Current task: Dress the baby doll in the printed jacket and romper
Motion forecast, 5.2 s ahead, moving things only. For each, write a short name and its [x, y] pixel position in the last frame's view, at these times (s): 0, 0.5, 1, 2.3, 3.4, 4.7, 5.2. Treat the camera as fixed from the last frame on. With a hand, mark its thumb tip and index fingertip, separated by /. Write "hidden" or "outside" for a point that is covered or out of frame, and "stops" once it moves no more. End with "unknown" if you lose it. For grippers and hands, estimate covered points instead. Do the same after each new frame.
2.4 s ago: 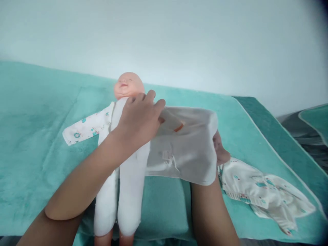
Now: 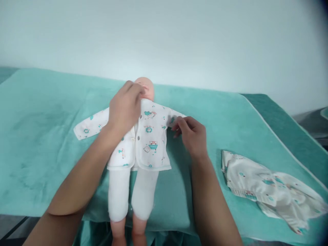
baby doll: [137, 147] [135, 152] [135, 152] [144, 128] [109, 192] stops
white printed baby jacket: [140, 135] [127, 152] [125, 144] [145, 115] [119, 142] stops
white printed romper pants: [271, 188] [271, 188] [271, 188] [271, 188] [271, 188] outside outside
left hand: [132, 97]/[145, 95] [88, 129]/[89, 117] [85, 130]/[89, 121] [121, 109]/[124, 105] [107, 161]/[111, 160] unknown
right hand: [178, 116]/[176, 127] [168, 135]/[167, 143] [178, 120]/[180, 116] [163, 124]/[162, 124] [213, 180]/[207, 164] unknown

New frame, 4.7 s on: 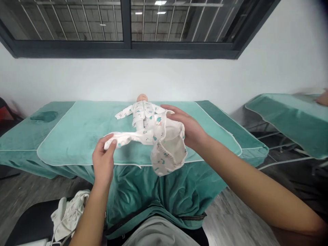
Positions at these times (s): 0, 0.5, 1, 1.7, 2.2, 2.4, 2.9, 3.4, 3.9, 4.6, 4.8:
white printed romper pants: [161, 142] [152, 138] [135, 142] [138, 136] [143, 146] [141, 142] [137, 148] [142, 162] [145, 151] [145, 150] [145, 147]
left hand: [115, 140]/[113, 135] [158, 158]/[155, 149] [130, 123]/[128, 118] [135, 119]/[135, 121] [141, 125]/[140, 118] [145, 128]/[144, 124] [139, 123]/[139, 121] [142, 154]/[144, 149] [146, 137]/[147, 136] [154, 137]/[154, 137] [157, 132]/[156, 132]
right hand: [166, 116]/[161, 108] [157, 112]/[155, 104] [153, 122]/[154, 127] [143, 125]/[144, 127] [142, 129]/[143, 132] [144, 128]/[144, 130] [143, 148]/[141, 147] [148, 148]/[144, 147] [157, 139]/[158, 140] [160, 136]/[157, 135] [161, 133]/[158, 132]

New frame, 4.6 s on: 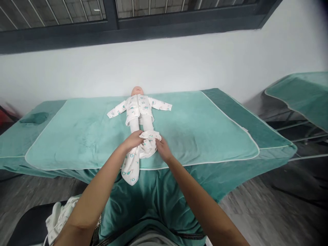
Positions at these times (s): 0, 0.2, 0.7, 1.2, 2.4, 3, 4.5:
white printed romper pants: [139, 152] [139, 148] [141, 139] [147, 137] [142, 125] [142, 121] [144, 118]
left hand: [146, 139]/[147, 138] [148, 134]/[149, 133] [145, 127]/[148, 124] [152, 131]/[152, 127] [147, 115]/[143, 116] [140, 110]/[140, 111] [143, 118]/[145, 117]
right hand: [154, 137]/[152, 136] [155, 134]/[153, 132] [155, 124]/[155, 125] [159, 123]/[157, 123] [144, 112]/[148, 113] [144, 113]/[144, 113] [146, 109]/[144, 112]

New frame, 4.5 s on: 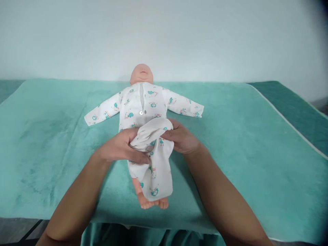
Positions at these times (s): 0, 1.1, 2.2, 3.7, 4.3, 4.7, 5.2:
white printed romper pants: [152, 156] [147, 156] [144, 160] [139, 188] [134, 179] [130, 160] [139, 167]
left hand: [150, 164]/[153, 149] [139, 132]/[144, 128] [134, 150]/[137, 142] [120, 205]/[123, 187] [113, 147]/[114, 155] [114, 117]/[109, 136] [124, 136]/[123, 125]
right hand: [158, 133]/[151, 132] [159, 140]/[147, 134] [147, 161]/[138, 150] [145, 170]/[144, 168] [142, 173]/[143, 165] [138, 152]/[138, 149] [140, 163]/[150, 156]

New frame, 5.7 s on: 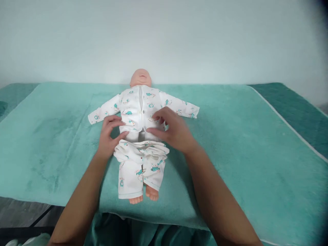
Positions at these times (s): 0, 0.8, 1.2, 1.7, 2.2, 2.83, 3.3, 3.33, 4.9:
white printed romper pants: [140, 166] [140, 166] [141, 166] [141, 164] [142, 157] [142, 145] [142, 148] [142, 148] [136, 146]
left hand: [128, 131]/[125, 124] [88, 124]/[82, 126] [122, 136]/[122, 133] [126, 150]/[127, 148] [126, 138]/[121, 139] [123, 104]/[120, 107] [124, 115]/[124, 119] [124, 115]/[124, 118] [120, 106]/[120, 108]
right hand: [147, 130]/[152, 122] [201, 115]/[202, 119] [156, 145]/[160, 147] [156, 140]/[162, 141] [156, 119]/[161, 124] [153, 101]/[156, 105] [154, 108]/[159, 113] [154, 109]/[159, 114] [155, 111]/[157, 108]

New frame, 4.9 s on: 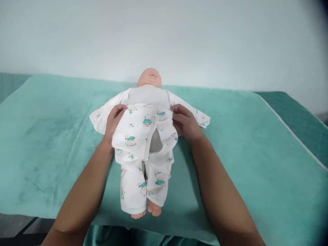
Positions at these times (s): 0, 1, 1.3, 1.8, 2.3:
white printed romper pants: [145, 154] [147, 150] [147, 151] [146, 146] [148, 144]
left hand: [129, 110]/[128, 111] [133, 101]/[130, 104] [133, 102]/[132, 103] [132, 96]/[127, 98] [132, 97]/[132, 96]
right hand: [169, 117]/[170, 114] [166, 102]/[166, 106] [162, 109]/[163, 106] [161, 99]/[166, 102] [161, 95]/[164, 96]

